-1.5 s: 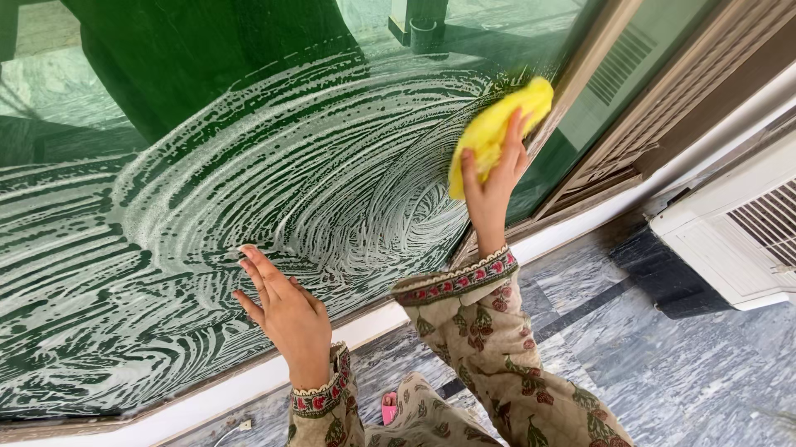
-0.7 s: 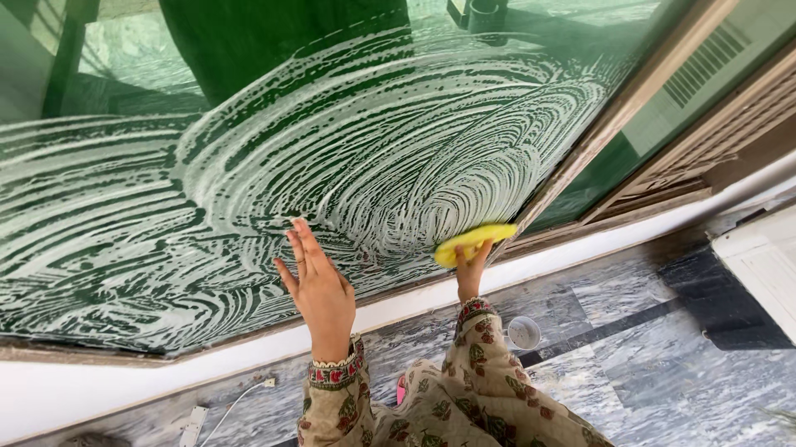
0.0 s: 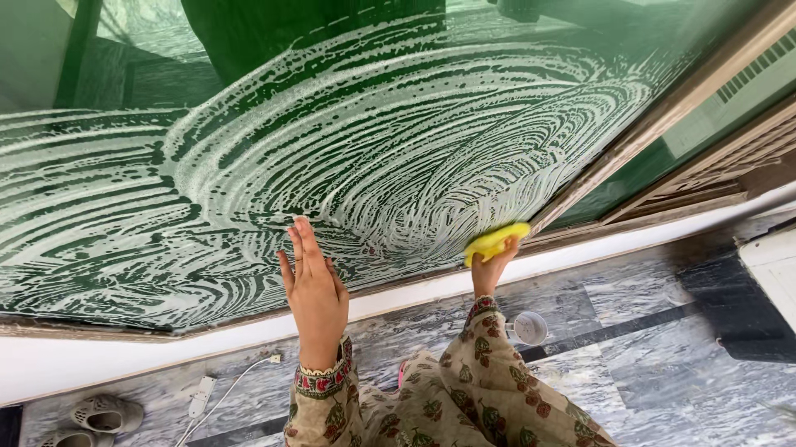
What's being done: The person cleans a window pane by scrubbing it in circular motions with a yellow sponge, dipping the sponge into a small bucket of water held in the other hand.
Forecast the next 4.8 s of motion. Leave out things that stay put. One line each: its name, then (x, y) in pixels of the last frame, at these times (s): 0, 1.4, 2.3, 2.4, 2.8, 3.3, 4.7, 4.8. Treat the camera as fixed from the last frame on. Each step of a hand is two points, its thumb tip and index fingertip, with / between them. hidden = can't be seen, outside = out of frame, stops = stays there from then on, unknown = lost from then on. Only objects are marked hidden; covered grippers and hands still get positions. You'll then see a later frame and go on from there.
yellow sponge: (496, 241) (411, 269) (330, 286) (303, 290) (272, 300) (480, 263) (525, 236) (506, 244)
left hand: (323, 264)/(296, 223) (295, 289)/(276, 245) (153, 372)/(116, 316) (129, 385)/(86, 332) (92, 382)/(43, 340) (209, 282)/(160, 259) (269, 259)/(227, 235) (255, 259)/(211, 235)
right hand: (478, 248)/(516, 229) (414, 255)/(409, 256) (317, 285)/(345, 274) (303, 288)/(329, 275) (312, 290)/(335, 272) (472, 247)/(502, 233) (521, 224)/(526, 215) (500, 232)/(506, 220)

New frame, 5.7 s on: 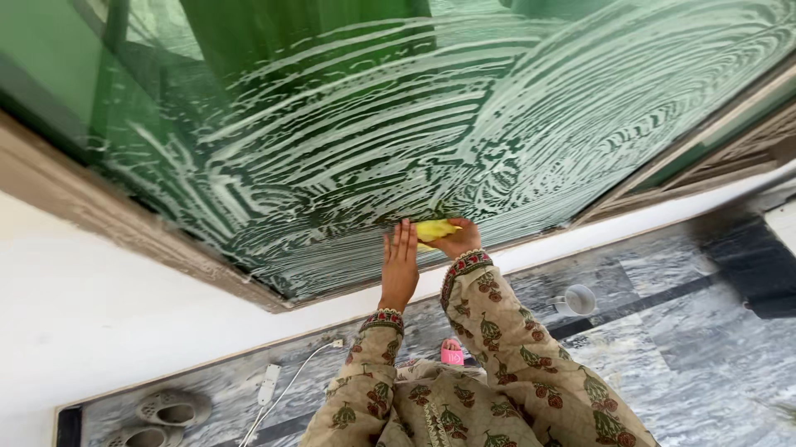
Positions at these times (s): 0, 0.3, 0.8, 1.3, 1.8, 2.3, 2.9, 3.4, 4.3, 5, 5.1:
yellow sponge: (434, 231) (571, 194) (413, 236) (320, 248) (611, 190) (417, 232) (354, 211) (622, 149) (230, 229) (699, 114) (707, 118)
left hand: (404, 259)/(412, 225) (503, 251)/(528, 218) (410, 268)/(391, 248) (309, 286)/(290, 270) (403, 263)/(393, 244) (337, 288)/(325, 272) (300, 286)/(286, 272) (369, 274)/(364, 256) (278, 251)/(249, 227) (689, 154)/(708, 118) (704, 154)/(724, 119)
right hand: (448, 222)/(430, 219) (591, 186)/(580, 178) (426, 229)/(415, 225) (351, 241)/(332, 238) (624, 181)/(619, 182) (412, 228)/(442, 218) (345, 238)/(355, 204) (607, 158)/(649, 130) (293, 260)/(261, 235) (625, 283)/(624, 262) (649, 300)/(648, 280)

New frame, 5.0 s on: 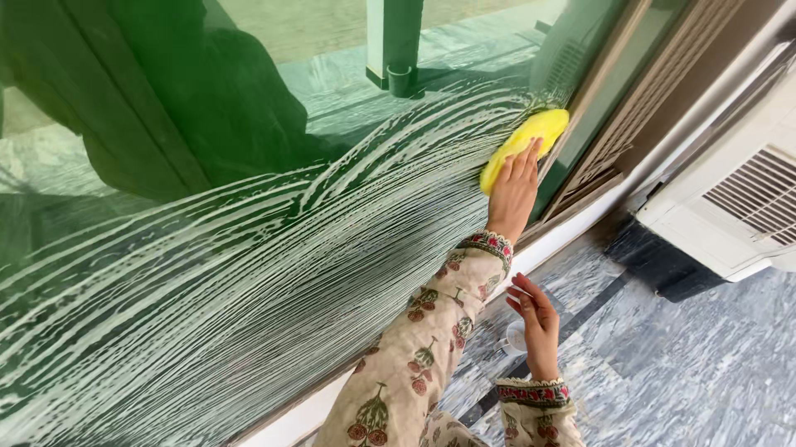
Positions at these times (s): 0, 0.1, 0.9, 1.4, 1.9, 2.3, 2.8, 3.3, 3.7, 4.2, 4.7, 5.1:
yellow sponge: (524, 147) (531, 148) outside (438, 153) (597, 111) (476, 144) (111, 392) (152, 378) (202, 343) (214, 355) (185, 391) (332, 294)
left hand: (529, 178)/(531, 148) (540, 175)/(542, 146) (100, 346)/(15, 338) (442, 198)/(453, 159) (589, 144)/(602, 113) (474, 184)/(489, 146) (206, 372)/(142, 371) (234, 366)/(183, 357) (280, 335)/(233, 323) (258, 392)/(227, 346) outside/(121, 438) (256, 372)/(247, 351)
right hand: (524, 295)/(519, 278) (548, 305)/(542, 287) (358, 337)/(345, 324) (484, 320)/(475, 304) (613, 342)/(606, 325) (507, 306)/(498, 293) (333, 384)/(316, 377) (306, 427)/outside outside (268, 444)/(244, 421) (191, 422)/(154, 415) (315, 326)/(314, 302)

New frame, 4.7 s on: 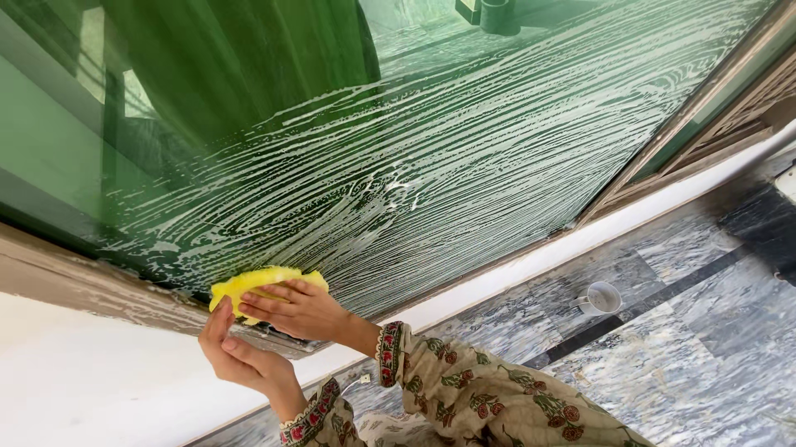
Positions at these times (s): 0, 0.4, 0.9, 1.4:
yellow sponge: (266, 291) (397, 225) (630, 134) (532, 217)
left hand: (224, 338)/(225, 305) (331, 272)/(324, 254) (411, 240)/(376, 224) (412, 244)/(378, 227)
right hand: (269, 317)/(243, 303) (378, 254)/(381, 228) (601, 153)/(647, 120) (517, 216)/(551, 204)

